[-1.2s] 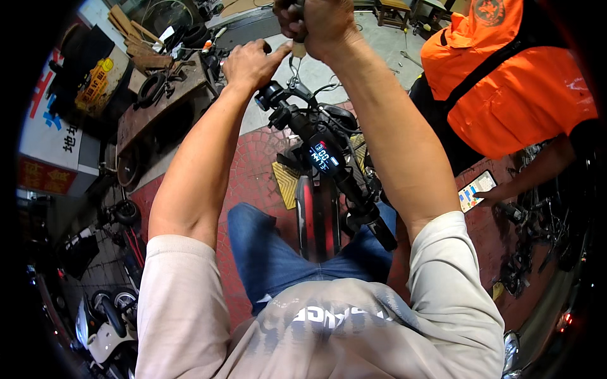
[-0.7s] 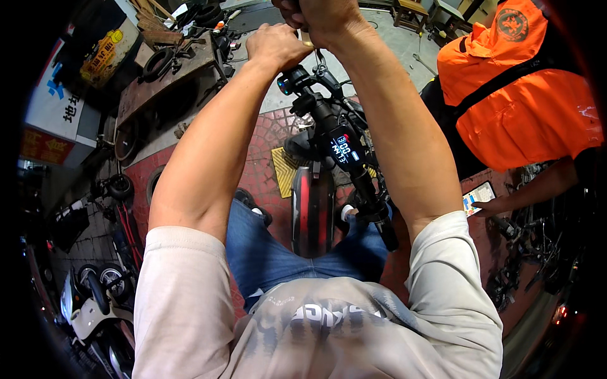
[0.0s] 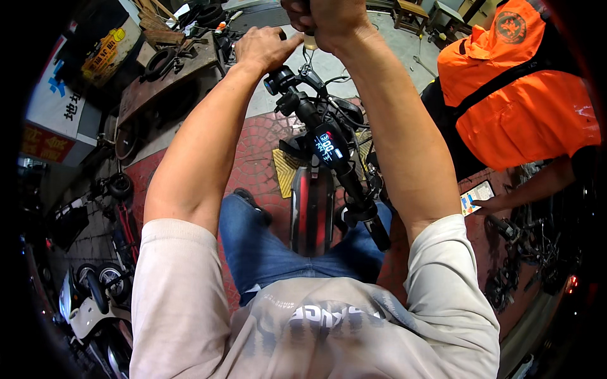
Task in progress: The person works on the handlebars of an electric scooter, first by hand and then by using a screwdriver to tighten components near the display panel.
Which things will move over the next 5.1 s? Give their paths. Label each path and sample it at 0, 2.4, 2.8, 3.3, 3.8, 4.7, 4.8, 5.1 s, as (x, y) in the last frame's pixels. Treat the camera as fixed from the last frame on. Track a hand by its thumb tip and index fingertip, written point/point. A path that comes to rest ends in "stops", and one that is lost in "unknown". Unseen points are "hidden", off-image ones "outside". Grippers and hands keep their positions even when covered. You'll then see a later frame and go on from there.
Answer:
screwdriver-like tool with translucent handle: (310, 34) hidden (294, 32) (291, 36) (285, 38) stops

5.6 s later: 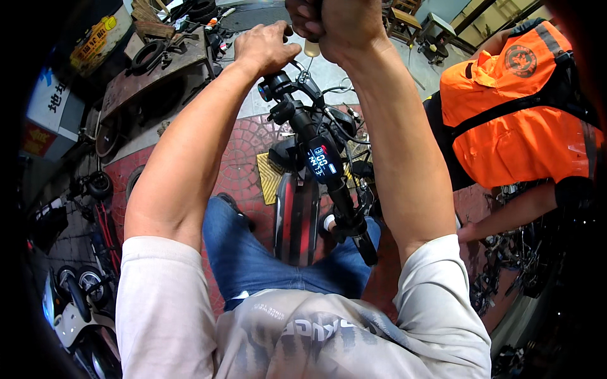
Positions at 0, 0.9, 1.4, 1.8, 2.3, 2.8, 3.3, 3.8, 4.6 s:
screwdriver-like tool with translucent handle: (312, 41) (313, 45) (312, 45) (312, 43) (312, 43) (312, 42) (319, 35) (318, 30) (326, 39)
left hand: (299, 47)/(282, 31) (299, 50)/(281, 33) (299, 50)/(282, 33) (300, 50)/(282, 33) (298, 49)/(281, 34) (293, 45)/(284, 32) (268, 38)/(276, 46) (267, 41)/(291, 42) (272, 40)/(301, 47)

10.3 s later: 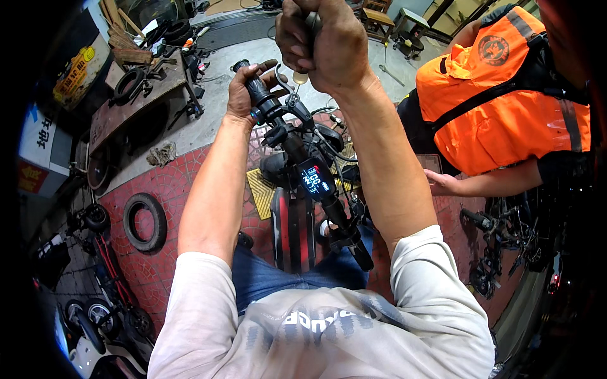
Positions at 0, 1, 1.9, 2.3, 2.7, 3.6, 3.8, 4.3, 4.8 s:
screwdriver-like tool with translucent handle: (303, 63) (308, 65) (307, 62) (305, 61) (310, 48) (305, 54) (303, 53) (305, 57) (307, 57)
left hand: (252, 65)/(277, 63) (252, 64)/(280, 61) (253, 65)/(278, 66) (256, 63)/(277, 66) (255, 61)/(269, 77) (254, 62)/(275, 61) (253, 63)/(268, 73) (251, 67)/(278, 63) (251, 65)/(270, 70)
right hand: outside/(298, 32) outside/(307, 31) outside/(302, 28) outside/(296, 24) outside/(307, 37) outside/(281, 21) (274, 5)/(277, 15) (273, 9)/(274, 22) (272, 13)/(276, 21)

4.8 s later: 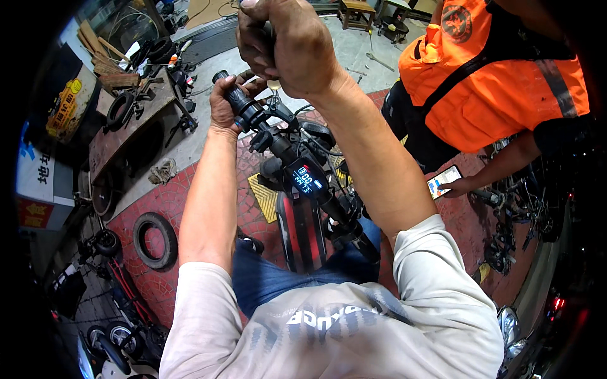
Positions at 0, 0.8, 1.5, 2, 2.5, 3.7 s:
screwdriver-like tool with translucent handle: (272, 63) (269, 62) (273, 62) (271, 64) (273, 64) (407, 235)
left hand: (230, 76)/(250, 78) (231, 72)/(247, 81) (231, 71)/(249, 83) (230, 70)/(248, 87) (232, 73)/(241, 79) (258, 72)/(264, 56)
right hand: (230, 27)/(237, 33) (235, 22)/(240, 34) (252, 4)/(261, 44) (257, 1)/(266, 46) outside/(266, 40) (381, 239)/(395, 233)

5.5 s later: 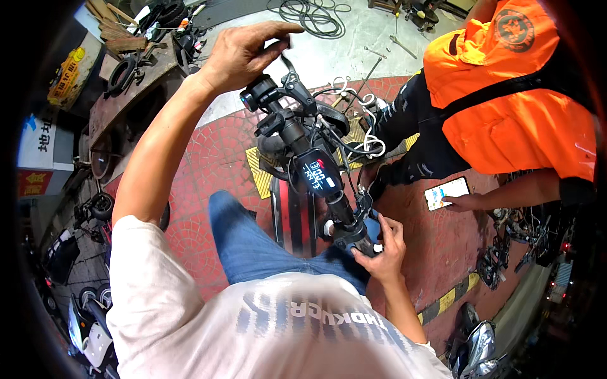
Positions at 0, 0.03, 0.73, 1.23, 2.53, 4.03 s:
screwdriver-like tool with translucent handle: (377, 248) (377, 249) (370, 249) (369, 248) (368, 247) (362, 243)
black and red electric scooter: (318, 174) (318, 174) (304, 173) (302, 171) (301, 170) (295, 172)
left hand: (284, 44)/(301, 28) (284, 44)/(302, 28) (268, 43)/(282, 26) (265, 37)/(274, 28) (273, 59)/(272, 51) (258, 50)/(275, 28)
right hand: (354, 250)/(381, 216) (354, 250)/(380, 216) (350, 249)/(374, 216) (349, 249)/(373, 216) (345, 248)/(373, 217) (341, 247)/(369, 216)

